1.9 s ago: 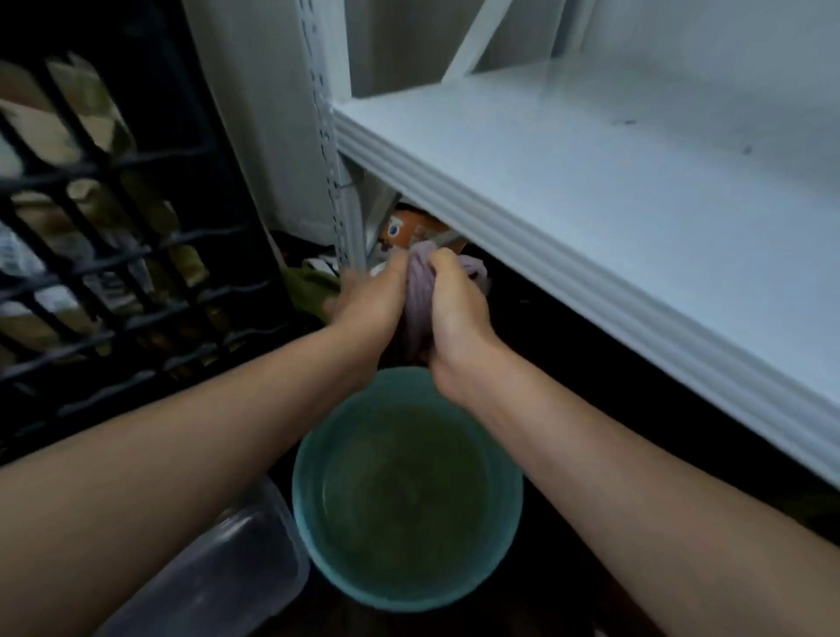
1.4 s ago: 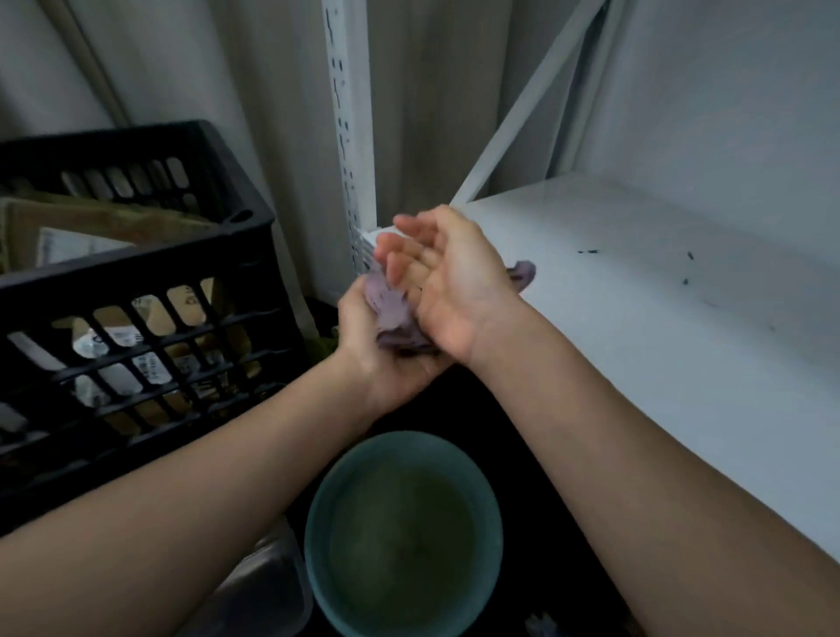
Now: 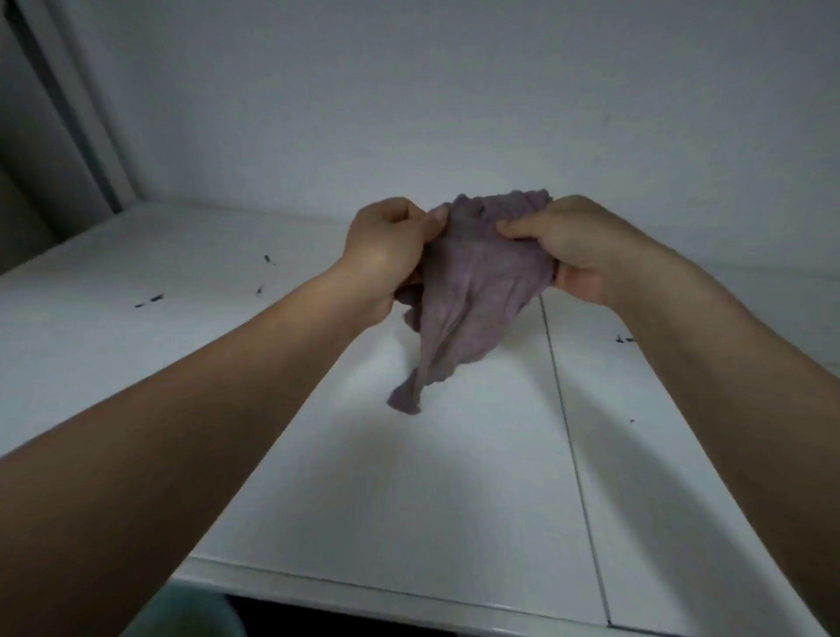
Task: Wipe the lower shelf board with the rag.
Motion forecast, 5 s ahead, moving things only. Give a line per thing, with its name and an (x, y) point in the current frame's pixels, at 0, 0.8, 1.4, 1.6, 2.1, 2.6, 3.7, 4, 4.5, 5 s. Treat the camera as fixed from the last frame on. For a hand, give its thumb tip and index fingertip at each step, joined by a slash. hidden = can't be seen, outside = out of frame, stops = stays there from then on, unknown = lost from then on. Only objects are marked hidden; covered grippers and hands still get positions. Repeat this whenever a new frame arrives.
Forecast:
purple rag: (475, 278) (829, 264) outside outside outside outside outside outside outside outside
left hand: (444, 207)/(426, 233) (785, 189)/(772, 214) outside outside outside outside outside outside outside outside
right hand: (494, 228)/(493, 222) outside outside outside outside outside outside outside outside outside

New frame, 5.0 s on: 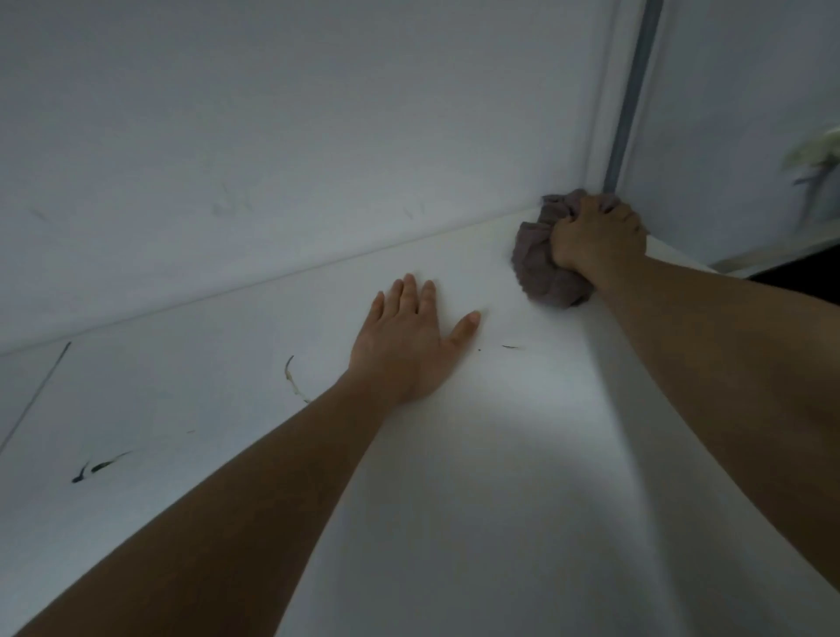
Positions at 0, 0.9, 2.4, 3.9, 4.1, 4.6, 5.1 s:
purple rag: (562, 250) (699, 376) (542, 362) (453, 321) (561, 269) (365, 293) (464, 301)
left hand: (471, 315)/(425, 276) (566, 429)/(490, 356) (398, 435)/(348, 404) (342, 409)/(275, 371) (344, 410)/(277, 367) (340, 407)/(275, 367) (338, 404)/(273, 372)
right hand: (568, 223)/(595, 201) (708, 336)/(754, 291) (506, 346)/(504, 314) (424, 306)/(403, 283) (533, 250)/(525, 230) (340, 288)/(334, 265) (432, 296)/(427, 262)

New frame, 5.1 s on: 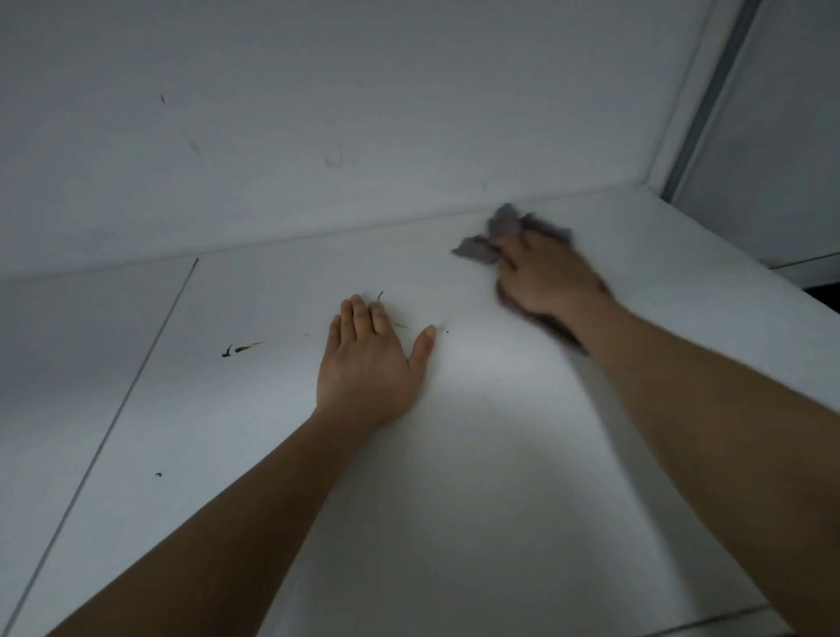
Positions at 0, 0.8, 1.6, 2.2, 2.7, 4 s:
purple rag: (528, 265) (459, 398) (620, 424) (755, 455) (620, 330) (602, 406)
left hand: (424, 328)/(367, 299) (356, 429)/(324, 366) (355, 434)/(332, 376) (497, 402)/(466, 352) (515, 389)/(476, 343) (231, 410)/(226, 374)
right hand: (502, 257)/(499, 228) (427, 389)/(406, 354) (586, 400)/(585, 359) (716, 421)/(711, 375) (597, 316)/(582, 298) (540, 405)/(550, 360)

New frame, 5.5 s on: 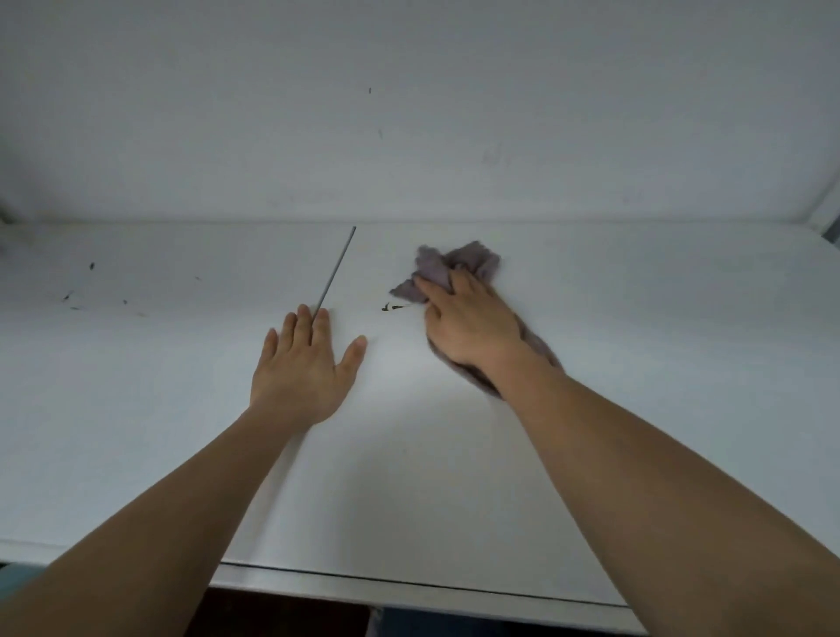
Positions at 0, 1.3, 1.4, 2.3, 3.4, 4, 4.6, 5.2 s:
purple rag: (459, 299) (468, 254) (422, 260) (381, 277) (404, 268) (442, 301) (448, 292) (447, 338)
left hand: (358, 340)/(319, 307) (358, 331)/(340, 288) (356, 333)/(339, 290) (318, 325)/(307, 290) (317, 322)/(309, 293) (253, 396)/(252, 350) (240, 418)/(237, 365) (145, 437)/(136, 396)
right hand: (434, 302)/(423, 269) (446, 246)/(454, 225) (400, 255)/(401, 235) (358, 275)/(347, 258) (387, 264)/(371, 251) (409, 290)/(411, 279) (418, 285)/(413, 265) (419, 329)/(413, 300)

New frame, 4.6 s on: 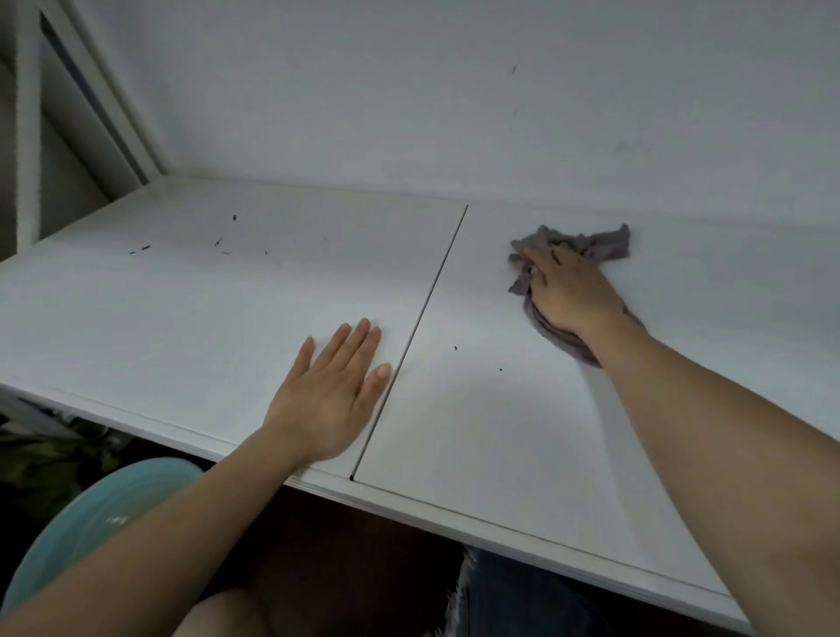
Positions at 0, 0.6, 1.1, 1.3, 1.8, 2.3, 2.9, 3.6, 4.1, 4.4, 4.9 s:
purple rag: (564, 278) (565, 323) (360, 421) (269, 430) (448, 336) (590, 273) (568, 261) (430, 231) (532, 241) (621, 296) (379, 359)
left hand: (380, 365)/(373, 319) (300, 368)/(287, 333) (206, 302)/(210, 289) (135, 270)/(152, 260) (310, 288)/(305, 276) (346, 323)/(330, 290) (340, 320)/(330, 288) (340, 321)/(332, 287) (338, 325)/(331, 293) (341, 324)/(332, 294) (200, 321)/(205, 297)
right hand: (536, 268)/(530, 248) (540, 310)/(533, 281) (324, 438)/(290, 398) (251, 441)/(205, 397) (387, 365)/(389, 324) (539, 264)/(562, 244) (544, 256)/(554, 240) (412, 227)/(410, 214) (519, 235)/(516, 222) (603, 288)/(595, 265) (334, 359)/(339, 329)

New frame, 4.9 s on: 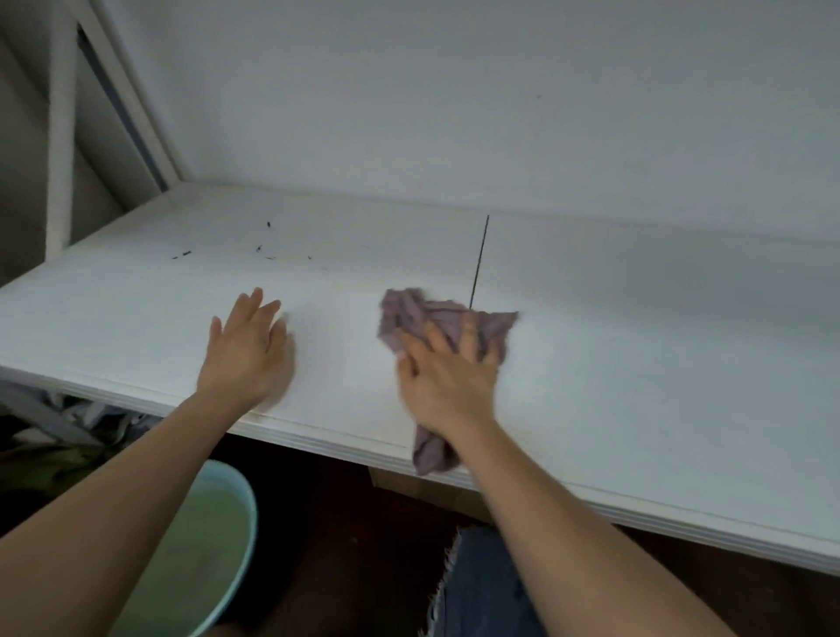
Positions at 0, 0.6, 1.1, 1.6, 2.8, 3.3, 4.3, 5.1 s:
purple rag: (441, 352) (566, 311) (382, 303) (385, 256) (352, 243) (298, 263) (379, 297) (359, 307)
left hand: (278, 320)/(274, 299) (267, 339)/(250, 302) (271, 339)/(252, 303) (258, 316)/(259, 307) (199, 307)/(166, 286) (199, 309)/(166, 287) (192, 308)/(164, 292) (190, 311)/(165, 293)
right hand: (405, 352)/(401, 326) (532, 304)/(547, 282) (360, 303)/(352, 279) (364, 257)/(364, 235) (334, 246)/(329, 231) (278, 263)/(268, 247) (360, 297)/(355, 276) (340, 307)/(341, 282)

